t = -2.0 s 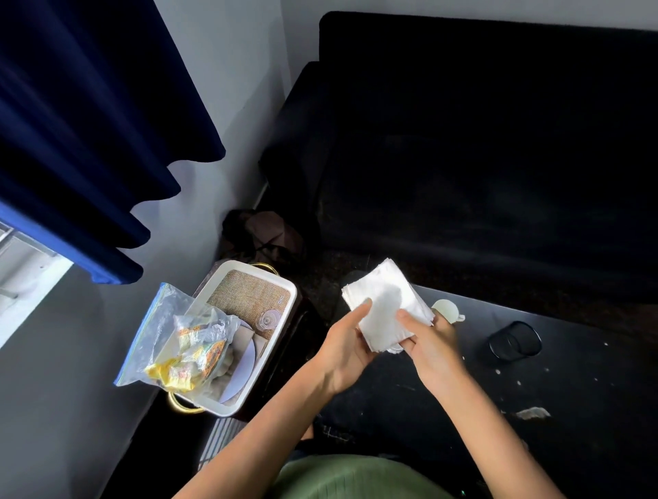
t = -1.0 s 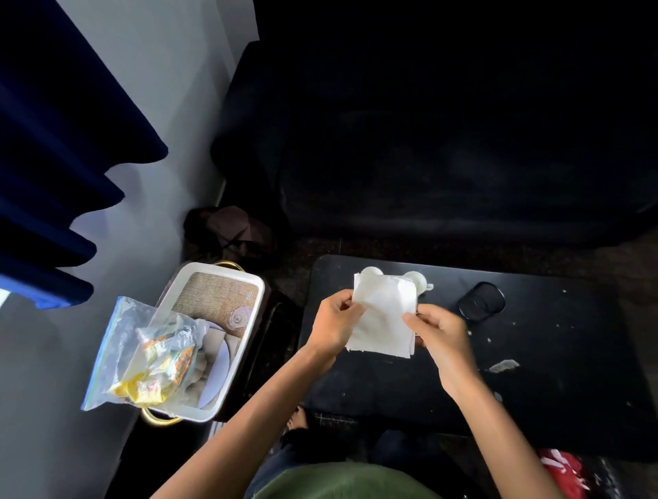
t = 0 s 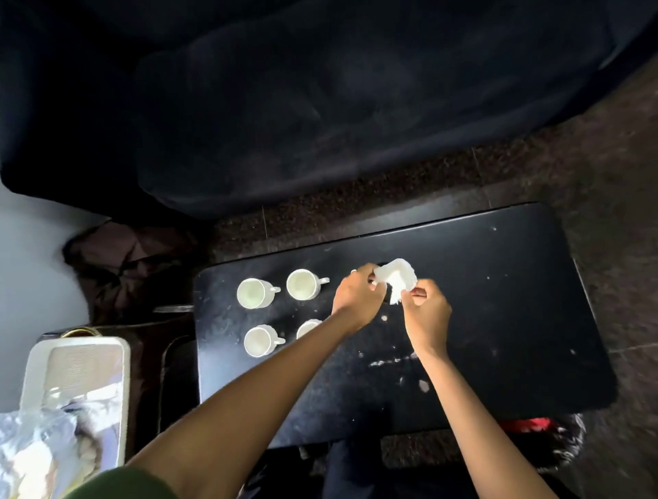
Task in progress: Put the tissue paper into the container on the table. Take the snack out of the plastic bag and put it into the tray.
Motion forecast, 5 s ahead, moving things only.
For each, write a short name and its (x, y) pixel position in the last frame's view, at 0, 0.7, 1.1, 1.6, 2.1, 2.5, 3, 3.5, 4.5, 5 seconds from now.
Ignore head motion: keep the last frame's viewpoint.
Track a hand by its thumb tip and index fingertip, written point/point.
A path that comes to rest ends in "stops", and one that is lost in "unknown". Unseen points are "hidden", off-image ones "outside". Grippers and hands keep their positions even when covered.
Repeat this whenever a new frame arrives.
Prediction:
stack of white tissue paper: (396, 277) (392, 282) (389, 279) (365, 294) (364, 296) (364, 296) (364, 296) hidden hidden hidden
black mesh container: (394, 287) (394, 287) (386, 286) (359, 297) (363, 298) (363, 298) (363, 298) hidden hidden hidden
clear zip bag with blue seal: (36, 453) (36, 453) (36, 453) (36, 453) (36, 453) (36, 453) (36, 453) (36, 453) (31, 455) (52, 474)
yellow soya chunks packet: (36, 478) (36, 478) (36, 478) (36, 478) (36, 478) (36, 478) (36, 478) (36, 478) (41, 495) outside
green and orange snack packet: (18, 459) (18, 459) (18, 459) (18, 459) (18, 459) (18, 459) (18, 459) (18, 459) outside hidden
left hand: (382, 280)/(384, 273) (374, 303)/(366, 262) (384, 318)/(372, 289) (348, 316)/(343, 287) (339, 326)/(331, 301) (293, 373)/(285, 348) (151, 475)/(148, 452) outside outside outside
right hand: (406, 289)/(407, 288) (419, 304)/(416, 288) (409, 298)/(406, 265) (382, 317)/(377, 301) (383, 325)/(386, 306) (328, 356)/(321, 351) (165, 445)/(161, 437) outside outside/(26, 498) outside

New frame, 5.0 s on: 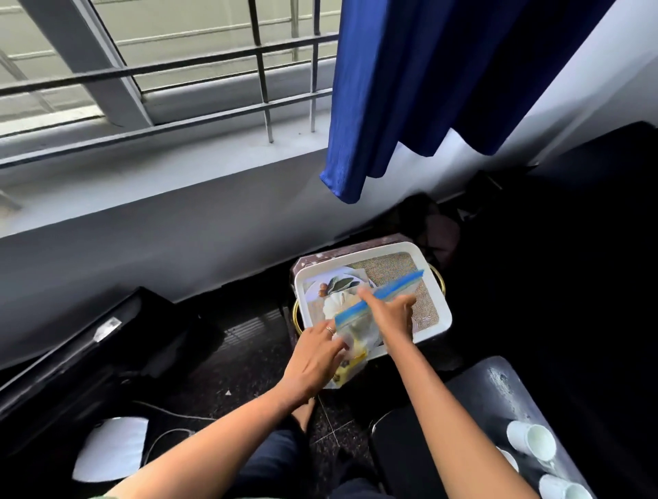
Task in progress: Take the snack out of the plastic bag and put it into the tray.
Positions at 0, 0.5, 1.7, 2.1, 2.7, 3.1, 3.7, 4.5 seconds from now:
clear zip bag with blue seal: (360, 327) (370, 310) (371, 360) (371, 366) (370, 370) (369, 370) (370, 365) (370, 351)
yellow soya chunks packet: (350, 362) (369, 342) (364, 377) (367, 379) (365, 383) (362, 383) (367, 376) (368, 367)
left hand: (342, 357)/(341, 351) (322, 326)/(336, 331) (347, 312)/(346, 318) (348, 323)/(344, 329) (349, 321)/(348, 327) (346, 317)/(343, 324) (348, 308)/(346, 316) (342, 318)/(344, 324)
right hand: (359, 292)/(394, 302) (378, 300)/(383, 299) (352, 320)/(355, 316) (357, 314)/(354, 320) (358, 320)/(357, 329) (360, 318)/(359, 333) (353, 321)/(355, 317) (382, 326)/(377, 333)

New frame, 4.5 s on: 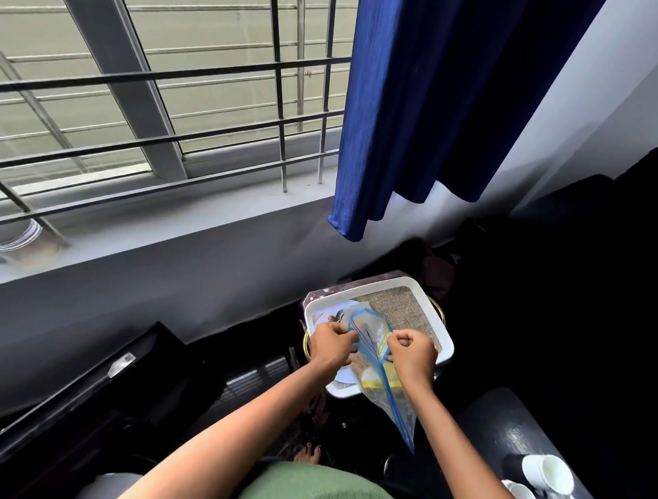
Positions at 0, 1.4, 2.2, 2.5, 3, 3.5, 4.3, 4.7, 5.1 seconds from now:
clear zip bag with blue seal: (379, 370) (372, 353) (367, 345) (371, 339) (376, 318) (358, 324) (378, 301) (387, 307) (393, 333)
brown mixture snack packet: hidden (358, 326) (353, 324) (359, 323) (357, 315) (338, 326) (357, 297) (360, 288) (373, 292)
yellow soya chunks packet: (379, 380) (374, 376) (374, 372) (378, 366) (360, 364) (355, 363) (377, 341) (369, 336) (373, 359)
green and orange snack packet: hidden hidden hidden (375, 336) hidden hidden hidden (339, 307) (352, 323)
left hand: (353, 334)/(356, 339) (360, 337)/(358, 338) (361, 343)/(361, 346) (330, 328)/(331, 335) (354, 318)/(353, 326) (320, 330)/(331, 338) (315, 312)/(360, 332) (335, 306)/(357, 326) (344, 314)/(352, 331)
right hand: (390, 339)/(386, 345) (379, 341)/(380, 350) (399, 354)/(395, 351) (429, 350)/(420, 347) (357, 350)/(364, 319) (374, 333)/(368, 333) (412, 282)/(409, 277) (445, 281)/(421, 287) (395, 293)/(387, 300)

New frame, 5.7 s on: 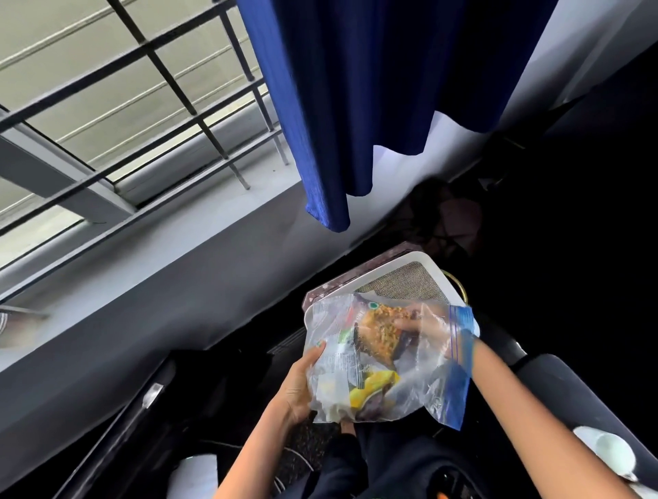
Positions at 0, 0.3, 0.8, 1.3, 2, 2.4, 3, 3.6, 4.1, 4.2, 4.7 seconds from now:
clear zip bag with blue seal: (389, 359) (347, 343) (343, 349) (354, 347) (359, 358) (355, 340) (346, 323) (314, 351) (303, 365) (304, 366) (319, 357)
brown mixture snack packet: (382, 329) (434, 316) (414, 284) stops
yellow soya chunks packet: (374, 392) (341, 371) (342, 376) (353, 374) (351, 377) (356, 349) (364, 305) (402, 296) (379, 308) stops
green and orange snack packet: (347, 356) (313, 350) (313, 358) (324, 354) (319, 352) (321, 330) (318, 318) (292, 344) (281, 358) (283, 359) (297, 351)
left hand: (329, 348)/(343, 352) (296, 347)/(314, 349) (292, 356)/(300, 355) (304, 353)/(314, 354) (302, 357)/(328, 362) (298, 351)/(320, 353) (292, 338)/(319, 340) (262, 370)/(283, 370) (252, 389)/(269, 385) (253, 388)/(272, 383) (267, 374)/(285, 370)
right hand: (394, 327)/(396, 319) (441, 317)/(441, 308) (427, 297)/(434, 294) (404, 315)/(402, 312) (364, 383)/(354, 358) unknown

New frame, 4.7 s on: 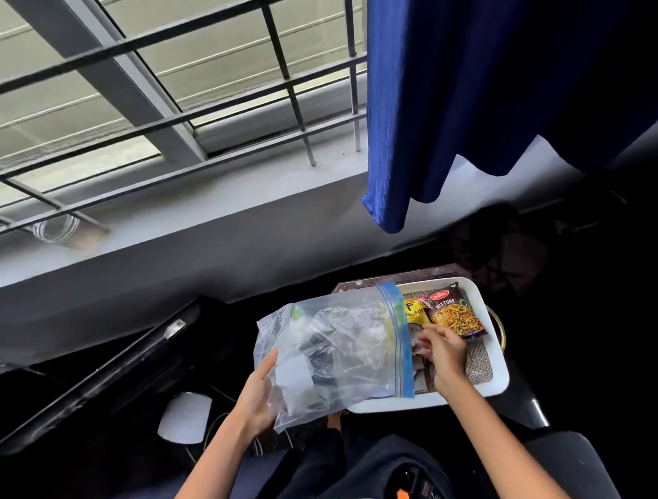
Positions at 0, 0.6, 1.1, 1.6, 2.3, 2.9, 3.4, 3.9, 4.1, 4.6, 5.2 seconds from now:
clear zip bag with blue seal: (334, 352) (371, 358) (300, 369) (277, 389) (304, 351) (345, 396) outside outside outside outside outside
green and orange snack packet: (314, 337) (355, 332) (378, 321) (361, 332) stops
left hand: (281, 351)/(298, 353) (310, 347)/(329, 356) (246, 376)/(259, 367) (220, 407)/(233, 394) (263, 355)/(270, 353) (319, 397)/(329, 404) outside/(403, 457) outside outside outside outside
right hand: (424, 335)/(422, 331) (423, 365)/(406, 368) (371, 334)/(385, 322) (387, 353)/(352, 322) (371, 342)/(391, 333) (380, 414)/(391, 380) outside outside outside outside outside

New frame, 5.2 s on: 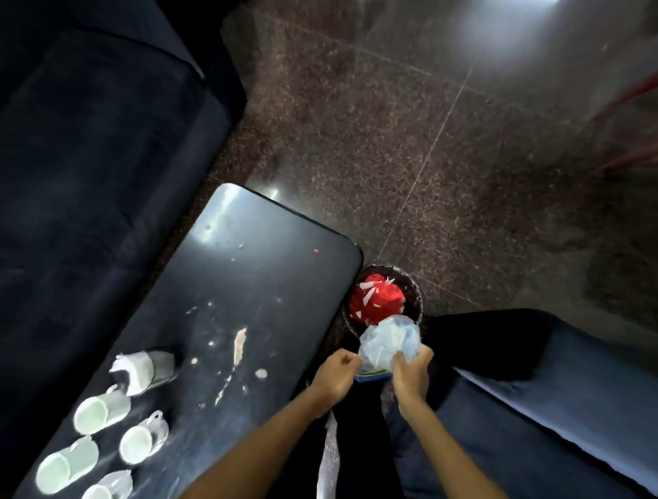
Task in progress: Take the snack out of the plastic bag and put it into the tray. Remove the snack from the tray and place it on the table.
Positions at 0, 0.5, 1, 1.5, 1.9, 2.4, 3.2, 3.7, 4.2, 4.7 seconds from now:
clear zip bag with blue seal: (390, 347) (396, 314) (385, 302) (381, 310) (381, 310) hidden hidden hidden hidden hidden
left hand: (360, 361)/(364, 369) (383, 304)/(375, 304) (374, 317)/(366, 310) (258, 416)/(247, 390) outside outside outside outside outside outside
right hand: (399, 354)/(413, 351) (392, 296)/(415, 305) (395, 315)/(402, 307) (321, 390)/(322, 356) outside outside outside outside outside outside

